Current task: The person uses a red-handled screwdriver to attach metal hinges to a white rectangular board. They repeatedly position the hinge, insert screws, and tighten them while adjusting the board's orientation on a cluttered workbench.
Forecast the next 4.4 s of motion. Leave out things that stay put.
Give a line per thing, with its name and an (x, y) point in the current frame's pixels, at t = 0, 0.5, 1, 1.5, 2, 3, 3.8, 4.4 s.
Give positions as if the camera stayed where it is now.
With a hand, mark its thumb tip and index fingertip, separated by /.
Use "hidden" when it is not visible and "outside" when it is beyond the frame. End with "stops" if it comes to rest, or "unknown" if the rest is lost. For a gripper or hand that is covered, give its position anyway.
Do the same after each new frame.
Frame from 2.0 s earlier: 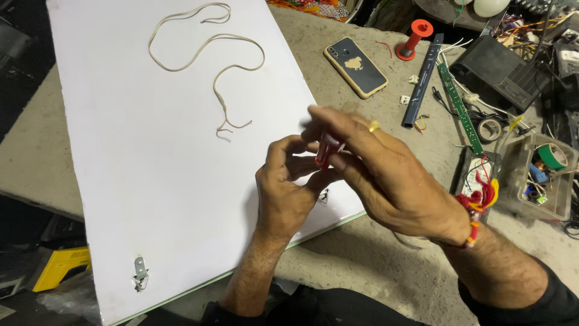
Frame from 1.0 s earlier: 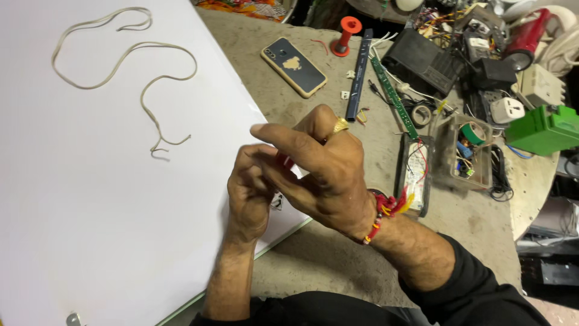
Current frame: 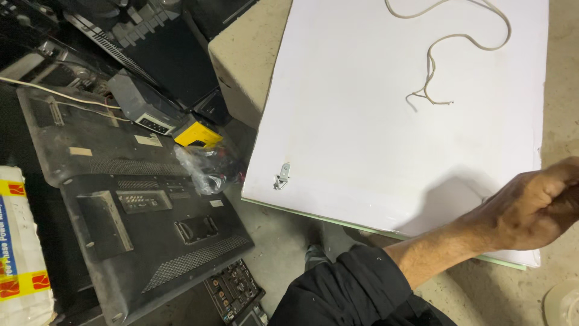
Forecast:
left hand: outside outside outside outside outside (533, 214)/(552, 208) (508, 203)/(553, 199) (507, 207)/(564, 198)
right hand: (471, 174)/(505, 125) (477, 180)/(511, 135) (484, 182)/(519, 139) (501, 184)/(541, 144) outside (574, 216)/outside (518, 191)/(564, 142) (558, 205)/outside

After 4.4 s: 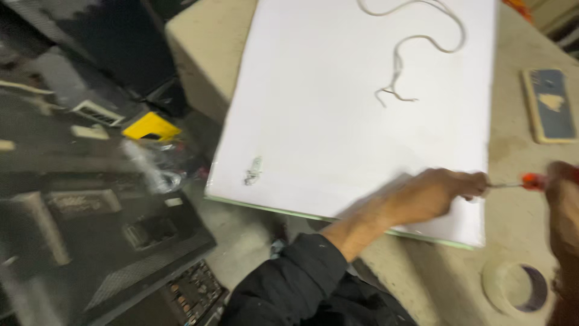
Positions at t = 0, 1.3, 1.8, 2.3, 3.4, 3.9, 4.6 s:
red-handled screwdriver: (530, 183) (546, 182) outside (559, 191) hidden hidden hidden
left hand: (451, 193)/(494, 184) (459, 191)/(461, 199) (448, 195)/(462, 201) (449, 201)/(455, 203) (434, 216)/(434, 211) (446, 245)/(447, 219) (248, 194)/(240, 177)
right hand: (494, 188)/(522, 142) (526, 188)/outside (528, 180)/outside (524, 196)/outside outside outside (434, 234)/(430, 228)

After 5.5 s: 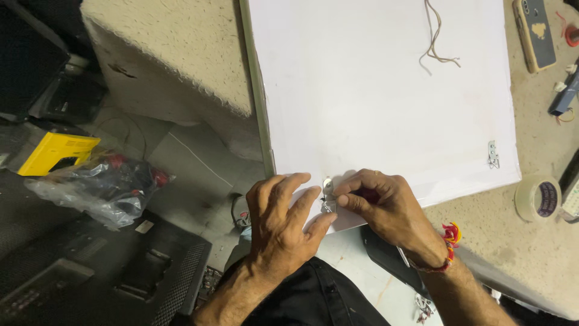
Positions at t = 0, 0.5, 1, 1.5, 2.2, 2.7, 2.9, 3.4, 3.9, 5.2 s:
red-handled screwdriver: (398, 246) hidden hidden hidden (459, 218) (450, 227) (448, 225) (455, 214) (439, 221) (434, 221)
left hand: (333, 220)/(317, 191) (333, 221)/(315, 186) (329, 222)/(314, 179) (326, 219)/(318, 187) (318, 190)/(332, 201) (320, 192)/(333, 200) (319, 193)/(332, 202) (323, 188)/(332, 199) (322, 186)/(334, 200) (325, 195)/(329, 200)
right hand: (341, 199)/(338, 195) (335, 199)/(341, 192) (332, 201)/(345, 202) (346, 201)/(355, 178) outside/(555, 252) outside/(539, 264) outside/(540, 266) (452, 213)/(507, 169) (433, 225)/(532, 173) (399, 225)/(519, 185)

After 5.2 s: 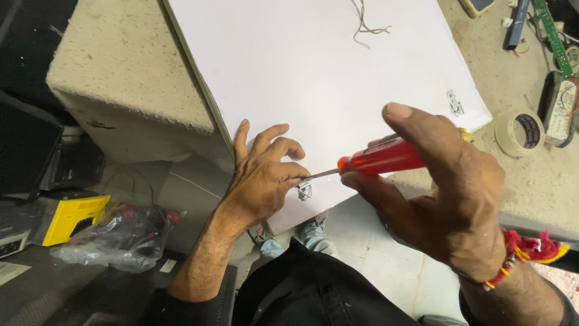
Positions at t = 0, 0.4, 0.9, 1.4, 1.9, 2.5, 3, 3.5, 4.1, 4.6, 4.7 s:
red-handled screwdriver: (362, 164) (370, 169) (346, 173) (515, 131) (526, 146) (544, 112) (529, 109) (538, 109) (555, 105) (567, 207) (572, 246)
left hand: (302, 181)/(307, 184) (301, 180)/(306, 184) (282, 181)/(293, 178) (296, 181)/(301, 179) (288, 203)/(283, 191) (307, 212)/(286, 200) (317, 208)/(296, 194) (329, 214)/(309, 200) (341, 208)/(315, 191) (502, 226)/(487, 204) (487, 226)/(471, 202)
right hand: (347, 179)/(399, 108) (343, 187)/(386, 125) (324, 194)/(346, 134) (433, 159)/(432, 150) (510, 168)/(505, 167) (526, 138)/(526, 128) (518, 136)/(517, 131) (527, 132)/(528, 130) outside/(578, 148) unknown

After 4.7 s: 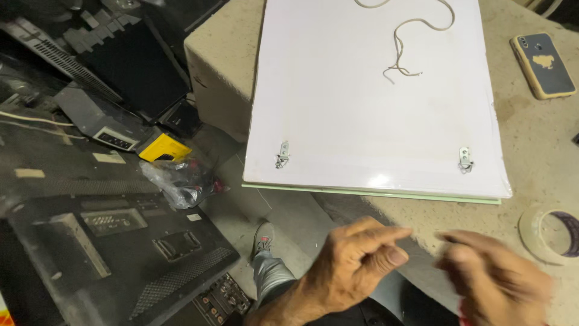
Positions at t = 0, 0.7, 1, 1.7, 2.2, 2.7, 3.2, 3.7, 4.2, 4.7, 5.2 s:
red-handled screwdriver: (466, 306) (268, 256) (280, 246) (274, 257) (275, 258) (274, 259) (275, 252) (276, 251) (278, 249) (440, 267) (460, 249)
left hand: (402, 257)/(408, 237) (265, 187)/(261, 188) (277, 173)/(276, 167) (271, 168)/(271, 163) (273, 171)/(276, 166) (273, 175)/(280, 173) (273, 177)/(279, 173) (273, 179)/(279, 175) (271, 179)/(279, 173) (264, 178)/(267, 170) (327, 173)/(330, 164)
right hand: (441, 260)/(423, 244) (266, 224)/(266, 221) (282, 217)/(284, 212) (286, 212)/(288, 209) (287, 214)/(289, 210) (287, 215)/(291, 210) (284, 214)/(288, 207) (283, 213)/(287, 207) (282, 214)/(285, 207) (447, 242)/(449, 234) (460, 220)/(452, 211)

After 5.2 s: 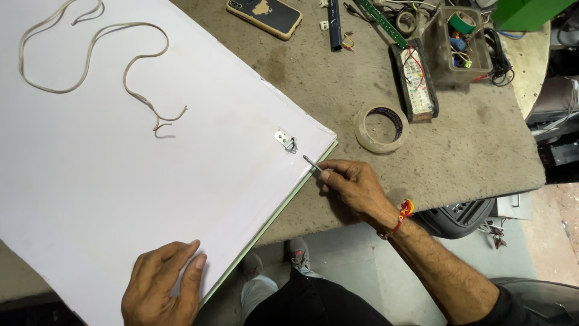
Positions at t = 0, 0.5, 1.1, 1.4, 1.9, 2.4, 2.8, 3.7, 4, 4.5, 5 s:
red-handled screwdriver: (344, 190) (344, 191) (350, 198) (352, 197) (349, 191) (355, 183) (354, 189) (189, 299) outside outside outside
left hand: (200, 261)/(195, 250) (252, 198)/(252, 185) (296, 187)/(293, 159) (297, 188)/(295, 160) (246, 201)/(242, 168) (100, 322)/(84, 301) (115, 324)/(101, 304) (151, 303)/(166, 297) (169, 309)/(178, 304) (163, 304)/(171, 295) (149, 293)/(140, 305)
right hand: (324, 174)/(315, 169) (324, 177)/(315, 171) (329, 183)/(321, 176) (330, 183)/(324, 177) (335, 174)/(329, 169) (334, 169)/(329, 164) (329, 170)/(324, 162) (192, 281)/(222, 240) outside/(173, 302) outside/(125, 307) outside/(196, 307)

